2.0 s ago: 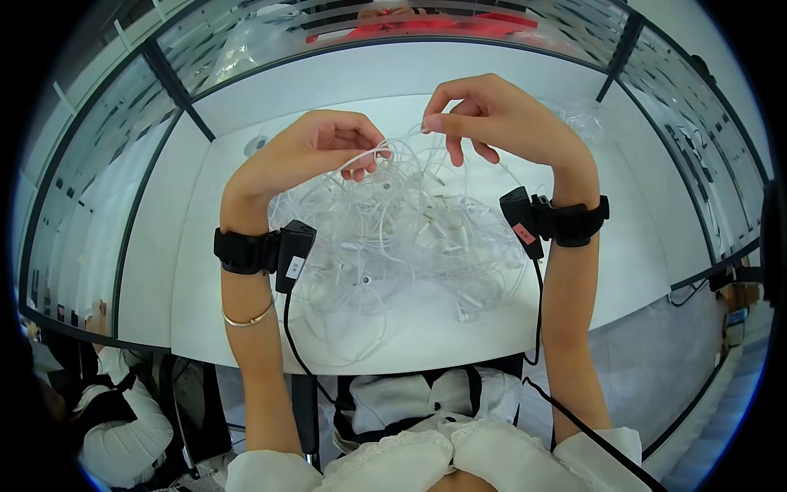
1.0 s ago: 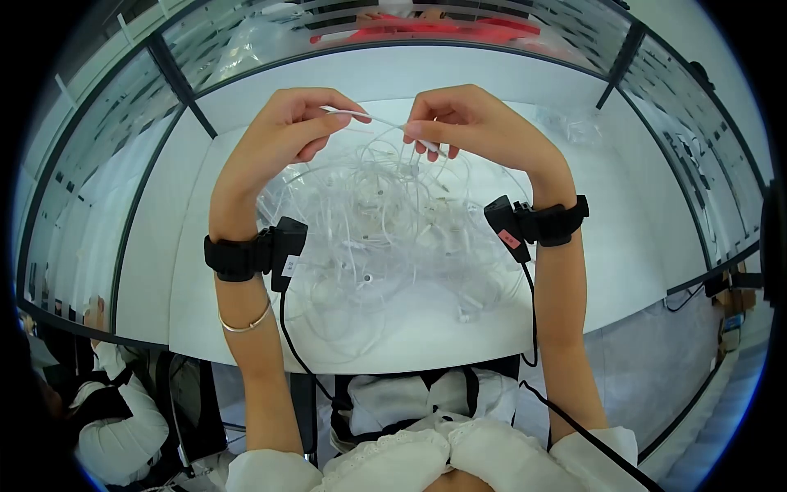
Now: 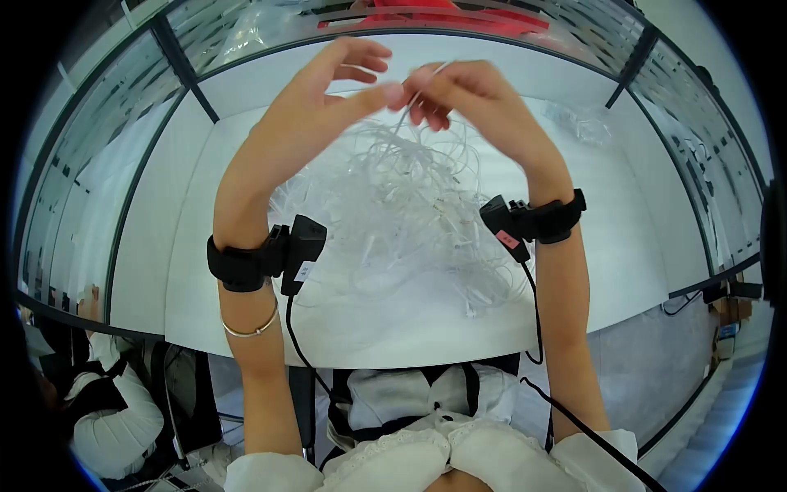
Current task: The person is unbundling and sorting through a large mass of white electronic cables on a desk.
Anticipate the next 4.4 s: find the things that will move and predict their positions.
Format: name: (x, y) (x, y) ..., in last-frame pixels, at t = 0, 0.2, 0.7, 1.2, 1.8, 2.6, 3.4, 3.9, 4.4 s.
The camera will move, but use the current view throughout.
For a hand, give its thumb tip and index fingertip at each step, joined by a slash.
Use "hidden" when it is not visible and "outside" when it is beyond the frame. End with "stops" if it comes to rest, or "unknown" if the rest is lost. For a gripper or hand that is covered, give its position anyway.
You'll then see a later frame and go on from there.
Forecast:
tangled bunch of white earphone cables: (396, 219) (415, 207) (420, 209) (409, 210) (418, 223) (417, 224) (415, 215) (408, 204) (410, 200)
single white earphone cable: (421, 86) (488, 45) (493, 66) (481, 75) (461, 86) (461, 107) (494, 91) (481, 86) (457, 108)
left hand: (393, 87)/(389, 62) (427, 152)/(418, 108) (387, 103)/(395, 95) (363, 97)/(366, 88) (391, 156)/(422, 117) (379, 190)/(375, 162) (362, 136)/(377, 111) (350, 102)/(337, 92) (331, 74)/(319, 74)
right hand: (421, 75)/(406, 111) (504, 24)/(467, 54) (499, 45)/(490, 81) (473, 48)/(469, 92) (446, 88)/(434, 121) (445, 118)/(475, 151) (478, 101)/(474, 129) (458, 105)/(441, 126) (437, 138)/(421, 147)

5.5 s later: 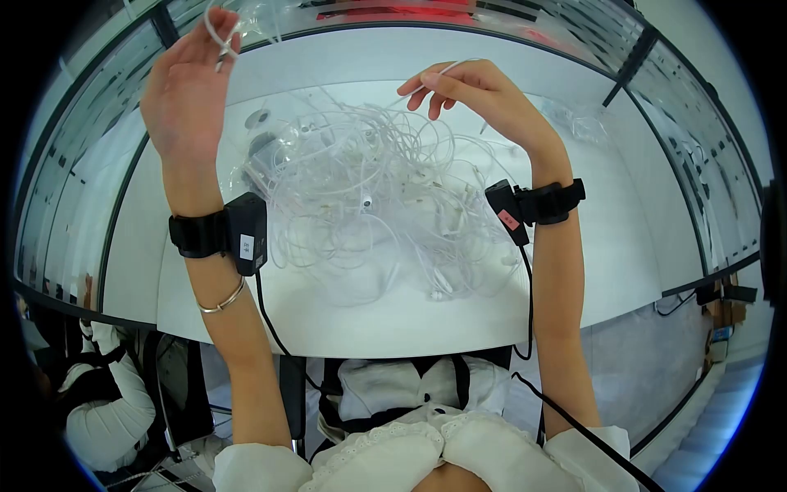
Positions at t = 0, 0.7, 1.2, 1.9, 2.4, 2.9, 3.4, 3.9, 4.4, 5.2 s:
tangled bunch of white earphone cables: (381, 194) (408, 185) (409, 186) (411, 187) (409, 185) (409, 184) (409, 185) (416, 187) (420, 184) (407, 185)
single white earphone cable: (437, 74) (532, 43) (553, 49) (504, 59) (505, 74) (506, 59) (503, 60) (471, 53) (479, 68) (478, 81)
left hand: (169, 46)/(207, 15) (233, 90)/(245, 81) (268, 108)/(279, 98) (364, 129)/(359, 105) (348, 88)/(346, 71) (349, 87)/(351, 69) (354, 98)/(361, 81) (358, 113)/(372, 76) (381, 93)/(387, 110) (358, 124)/(361, 72)
right hand: (428, 81)/(412, 103) (591, 36)/(558, 28) (599, 42)/(565, 37) (505, 54)/(486, 83) (488, 90)/(469, 115) (534, 24)/(498, 54) (495, 46)/(469, 83) (527, 22)/(481, 47) (497, 47)/(456, 76) (459, 90)/(428, 116)

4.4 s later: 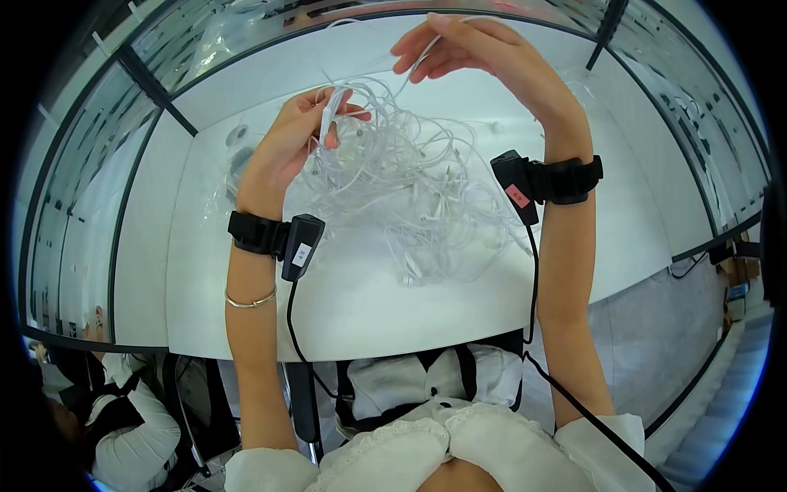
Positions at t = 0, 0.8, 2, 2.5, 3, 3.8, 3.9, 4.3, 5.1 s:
tangled bunch of white earphone cables: (393, 175) (382, 177) (364, 177) (352, 178) (353, 184) (354, 185) (350, 185) (332, 190) (359, 189)
single white earphone cable: (430, 44) (435, 58) (405, 44) (551, 167) (551, 167) hidden hidden hidden (419, 103)
left hand: (339, 89)/(349, 105) (322, 124)/(318, 72) (268, 70)/(261, 60) (296, 97)/(292, 86) (306, 101)/(309, 89) (155, 86)/(176, 83) (145, 85)/(170, 81) (158, 66)/(208, 97) (313, 133)/(320, 115)
right hand: (435, 17)/(403, 57) (405, 70)/(384, 104) (459, 43)/(400, 38) (330, 86)/(336, 90) (333, 104)/(330, 97) (390, 109)/(400, 111) (396, 102)/(403, 104) (399, 74)/(390, 58) (395, 117)/(373, 124)

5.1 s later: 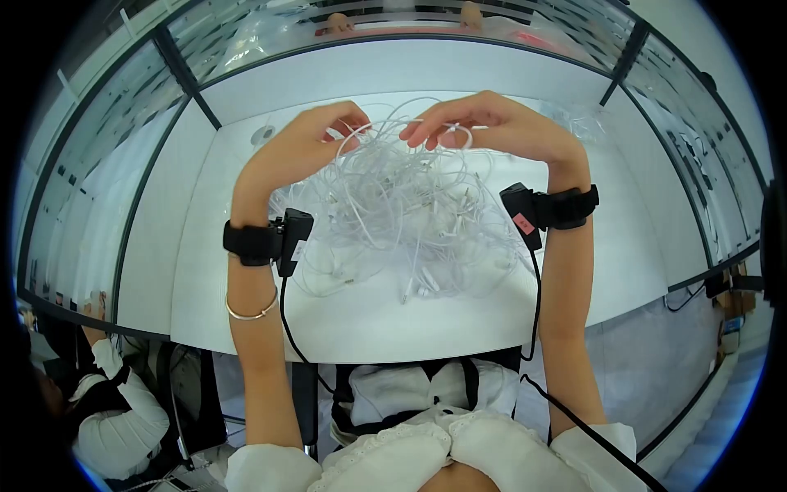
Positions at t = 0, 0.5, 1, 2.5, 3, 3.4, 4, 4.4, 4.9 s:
tangled bunch of white earphone cables: (396, 203) (397, 209) (383, 187) (402, 219) (384, 220) (378, 216) (372, 215) (378, 214) (380, 213)
single white earphone cable: (460, 130) (456, 107) (530, 85) (456, 99) (438, 145) (453, 172) (484, 158) (491, 153) (464, 139)
left hand: (356, 145)/(362, 128) (351, 123)/(349, 122) (271, 40)/(300, 32) (388, 135)/(382, 137) (353, 125)/(346, 129) (300, 63)/(302, 66) (221, 93)/(230, 97) (196, 105)/(209, 106) (203, 63)/(243, 75)
right hand: (442, 142)/(418, 144) (448, 108)/(425, 124) (457, 43)/(401, 73) (441, 131)/(414, 117) (444, 120)/(437, 141) (428, 157)/(416, 161) (509, 135)/(482, 152) (486, 138)/(479, 142) (443, 126)/(440, 129)

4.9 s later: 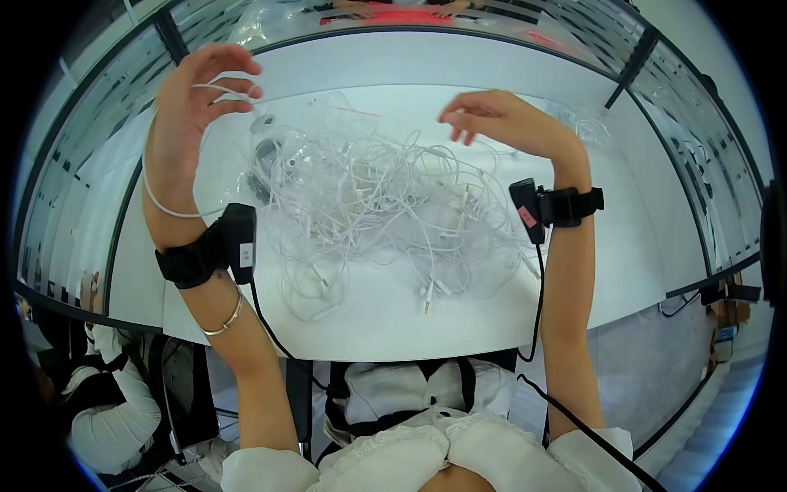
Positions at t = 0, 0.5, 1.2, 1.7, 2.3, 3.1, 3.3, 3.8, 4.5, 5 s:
tangled bunch of white earphone cables: (384, 209) (389, 214) (395, 173) (409, 189) (415, 203) (429, 210) (431, 211) (442, 211) stops
single white earphone cable: (473, 135) (578, 203) (522, 21) (493, 95) (487, 101) (568, 109) (584, 111) (607, 113) (548, 90) (482, 113)
left hand: (203, 46)/(244, 60) (385, 88)/(381, 85) (314, 44)/(315, 32) (343, 142)/(342, 137) (403, 128)/(404, 125) (399, 173)/(418, 168) (432, 158)/(433, 164) (448, 156)/(448, 161) (438, 150)/(422, 147) (438, 146)/(419, 139)
right hand: (451, 120)/(447, 124) (366, 127)/(359, 139) (575, 21)/(536, 9) (500, 91)/(486, 106) (516, 120)/(520, 110) (681, 67)/(658, 92) (706, 86)/(680, 106) (733, 101)/(706, 125) (596, 33)/(580, 55) (454, 117)/(468, 129)

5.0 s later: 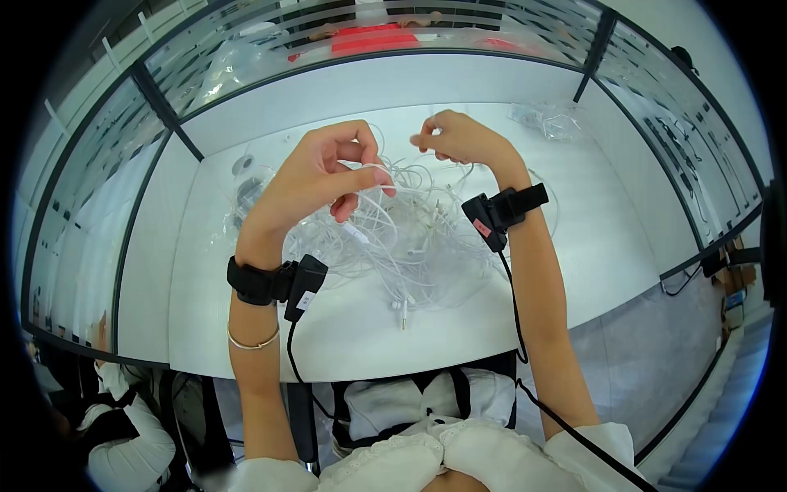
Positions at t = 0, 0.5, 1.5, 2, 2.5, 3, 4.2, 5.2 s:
tangled bunch of white earphone cables: (393, 234) (376, 226) (365, 224) (366, 225) (371, 229) (367, 223) (362, 220) (389, 234)
single white earphone cable: (435, 132) (442, 102) (350, 141) (352, 115) (415, 55) (424, 121) (574, 98) (645, 131)
left hand: (382, 174)/(365, 171) (364, 133)/(357, 129) (268, 109)/(285, 97) (288, 113)/(306, 104) (332, 120)/(352, 135) (326, 107)/(325, 128) (242, 105)/(261, 105) (383, 182)/(378, 177)
right hand: (409, 140)/(426, 148) (413, 93)/(426, 109) (333, 167)/(361, 166) (365, 108)/(368, 127) (474, 34)/(451, 67) (440, 102)/(429, 114) (646, 57)/(639, 51) (705, 98)/(694, 80)

